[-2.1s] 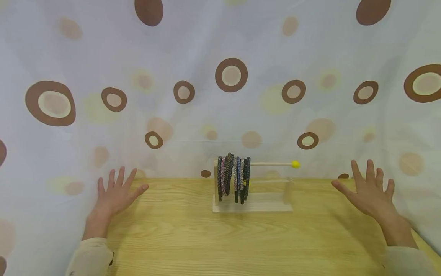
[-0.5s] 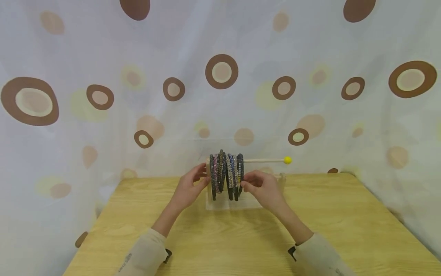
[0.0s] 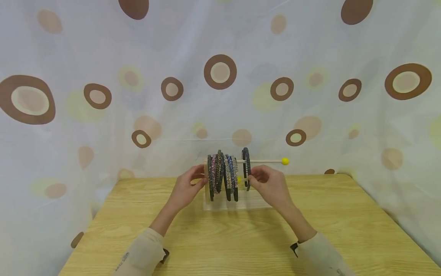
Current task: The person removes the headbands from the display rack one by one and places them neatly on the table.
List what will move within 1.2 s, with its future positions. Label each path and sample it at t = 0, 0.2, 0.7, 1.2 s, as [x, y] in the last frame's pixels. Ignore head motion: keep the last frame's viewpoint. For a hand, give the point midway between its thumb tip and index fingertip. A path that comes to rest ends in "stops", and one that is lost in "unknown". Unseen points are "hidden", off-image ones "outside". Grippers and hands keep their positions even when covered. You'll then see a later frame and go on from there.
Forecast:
black toothed headband with dark beads: [247, 168] [252, 162] [253, 161] [279, 148]
left hand: [213, 171] [213, 172] [210, 172] [207, 162]
right hand: [253, 175] [260, 172] [276, 163] [300, 152]

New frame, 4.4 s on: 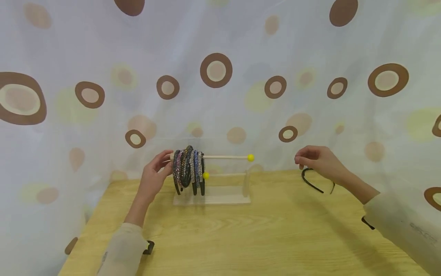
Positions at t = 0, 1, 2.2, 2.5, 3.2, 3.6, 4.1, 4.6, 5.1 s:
silver and gold rhinestone headband: [201, 172] [201, 172] [207, 166] [211, 162] [219, 149] [234, 143] [250, 142] [277, 132] [294, 140]
right hand: [298, 159] [217, 175] [210, 175] [217, 169] [229, 161] [237, 157] [249, 158] [279, 150] [303, 155]

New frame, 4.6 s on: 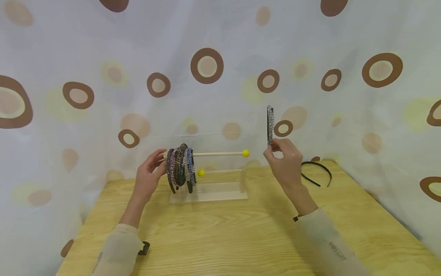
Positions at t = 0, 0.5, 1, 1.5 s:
silver and gold rhinestone headband: [270, 127] [288, 135] [301, 154] [316, 160]
right hand: [273, 145] [297, 150] [311, 162] [328, 162]

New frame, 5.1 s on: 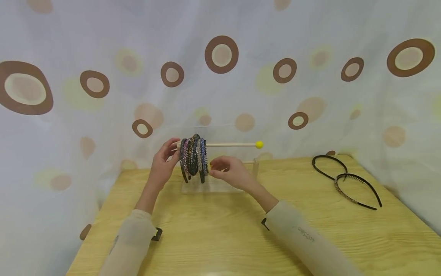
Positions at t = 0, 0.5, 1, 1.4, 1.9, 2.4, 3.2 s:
blue rhinestone headband: [205, 157] [204, 158] [211, 154] [215, 148] [224, 146] [231, 142] [238, 132]
right hand: [216, 166] [210, 171] [215, 167] [221, 159] [234, 150] [245, 145] [257, 136]

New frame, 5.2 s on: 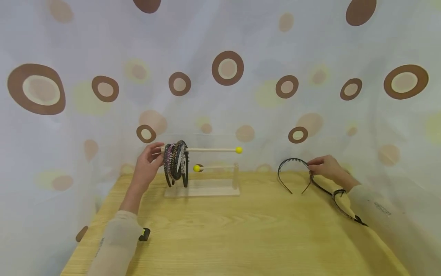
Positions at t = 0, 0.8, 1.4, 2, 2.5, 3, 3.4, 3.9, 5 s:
pale pink rhinestone headband: [183, 164] [183, 164] [183, 164] [183, 164] [183, 164] [184, 164] [184, 163] [189, 154] hidden
right hand: [309, 164] [310, 171] [308, 161] [264, 149] [212, 161] [188, 165] [187, 167] [196, 162] unknown

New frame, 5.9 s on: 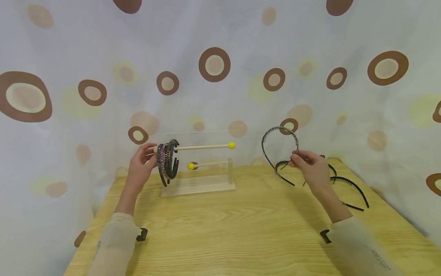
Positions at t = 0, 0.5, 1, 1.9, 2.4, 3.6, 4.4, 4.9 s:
pale pink rhinestone headband: [280, 148] [299, 183] [303, 192] [301, 192] stops
right hand: [295, 154] [317, 180] [321, 189] [319, 193] unknown

